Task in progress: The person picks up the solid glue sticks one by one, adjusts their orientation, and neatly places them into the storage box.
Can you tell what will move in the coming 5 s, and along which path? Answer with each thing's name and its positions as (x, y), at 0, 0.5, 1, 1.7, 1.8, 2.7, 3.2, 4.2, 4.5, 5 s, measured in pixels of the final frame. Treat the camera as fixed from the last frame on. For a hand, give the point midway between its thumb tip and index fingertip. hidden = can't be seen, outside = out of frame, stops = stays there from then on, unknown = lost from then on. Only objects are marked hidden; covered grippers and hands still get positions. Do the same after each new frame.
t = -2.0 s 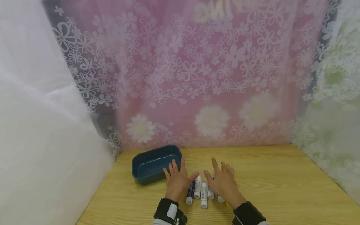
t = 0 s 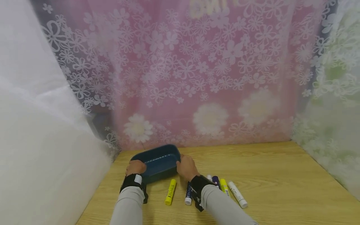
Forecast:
dark teal storage box: (156, 163) (157, 163) (167, 161) (188, 157) (191, 157) (202, 157) stops
right hand: (182, 158) (182, 158) (192, 156) (214, 154) (217, 154) (230, 157) (231, 159) stops

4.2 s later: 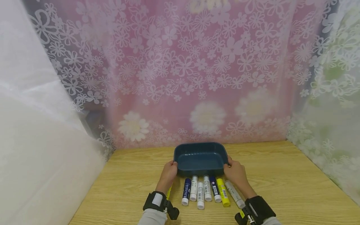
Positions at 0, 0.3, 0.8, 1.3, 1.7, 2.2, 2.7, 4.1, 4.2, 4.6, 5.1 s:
white glue stick: (235, 194) (235, 194) (235, 194) (235, 194) (235, 194) (234, 194) (234, 194) (234, 178) (232, 175) (225, 157) (220, 150)
right hand: (229, 159) (229, 159) (229, 160) (232, 170) (232, 183) (232, 188) (232, 188) (232, 172) (231, 169) (225, 154) (221, 146)

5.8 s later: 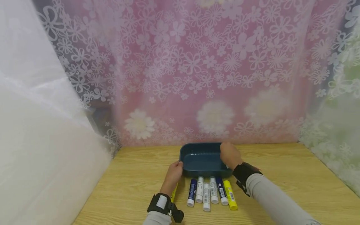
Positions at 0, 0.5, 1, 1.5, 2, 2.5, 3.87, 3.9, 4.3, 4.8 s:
right hand: (225, 153) (222, 156) (222, 156) (223, 157) (223, 157) (224, 157) (223, 155) (223, 155) (221, 153) (218, 142)

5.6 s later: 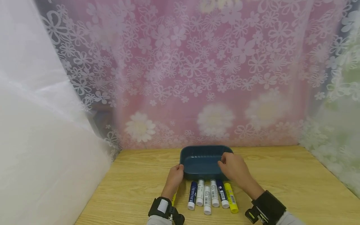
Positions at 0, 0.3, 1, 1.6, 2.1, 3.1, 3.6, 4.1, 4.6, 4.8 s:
right hand: (222, 163) (226, 180) (231, 192) (234, 193) (233, 193) (234, 193) (235, 194) (234, 192) (233, 190) (232, 189)

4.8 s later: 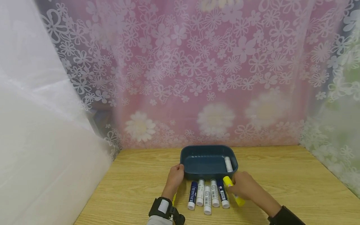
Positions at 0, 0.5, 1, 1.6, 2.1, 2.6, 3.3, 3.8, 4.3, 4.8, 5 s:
yellow glue stick: (234, 191) (233, 183) (233, 174) (231, 163) (229, 157) (226, 157) (223, 159) stops
right hand: (233, 189) (233, 181) (233, 173) (232, 164) (229, 157) (227, 155) (224, 157) stops

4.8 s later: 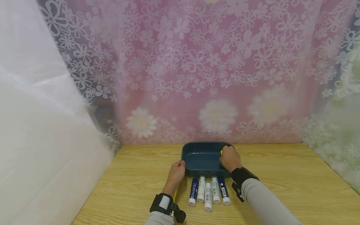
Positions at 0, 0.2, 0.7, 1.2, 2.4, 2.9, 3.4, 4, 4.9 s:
right hand: (226, 157) (226, 157) (225, 157) (226, 157) (227, 151) (224, 161) (224, 177) (225, 185) (227, 188)

